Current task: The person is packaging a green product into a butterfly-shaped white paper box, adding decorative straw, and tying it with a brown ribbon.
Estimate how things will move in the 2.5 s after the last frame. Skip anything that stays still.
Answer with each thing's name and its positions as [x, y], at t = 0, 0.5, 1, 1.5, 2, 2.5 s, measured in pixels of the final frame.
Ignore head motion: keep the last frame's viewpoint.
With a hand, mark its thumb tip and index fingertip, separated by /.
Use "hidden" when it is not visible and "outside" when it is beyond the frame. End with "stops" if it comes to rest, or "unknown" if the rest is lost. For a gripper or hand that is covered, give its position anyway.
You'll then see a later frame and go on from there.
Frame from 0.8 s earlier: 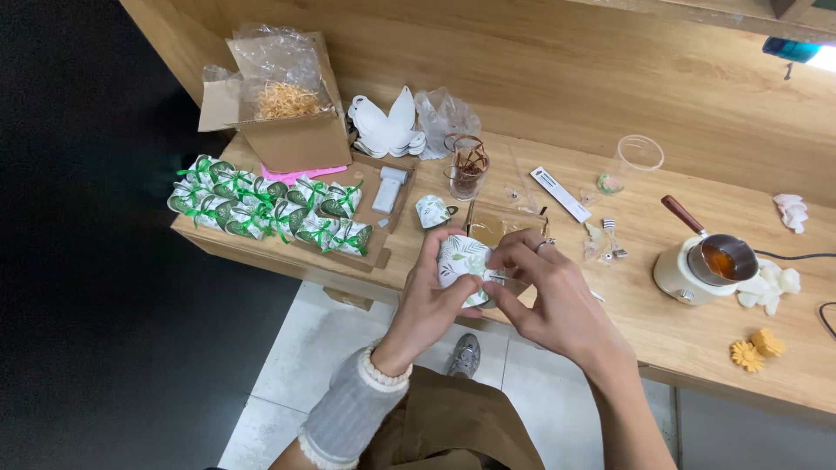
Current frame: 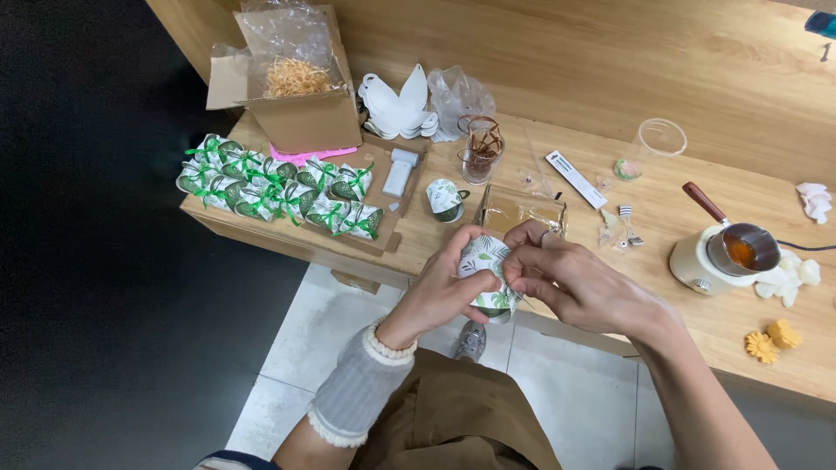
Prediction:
green and white leaf-patterned paper box: [487, 274] [448, 262] [469, 271] [465, 270] [460, 261] [443, 264]
left hand: [495, 283]/[494, 239] [412, 231]/[454, 220] [442, 247]/[465, 225] [457, 242]/[463, 232] [453, 236]/[455, 227] [452, 276]/[427, 210]
right hand: [518, 290]/[513, 282] [556, 288]/[560, 289] [501, 251]/[503, 251] [483, 250]/[490, 250] [474, 257]/[467, 239] [461, 257]/[460, 245]

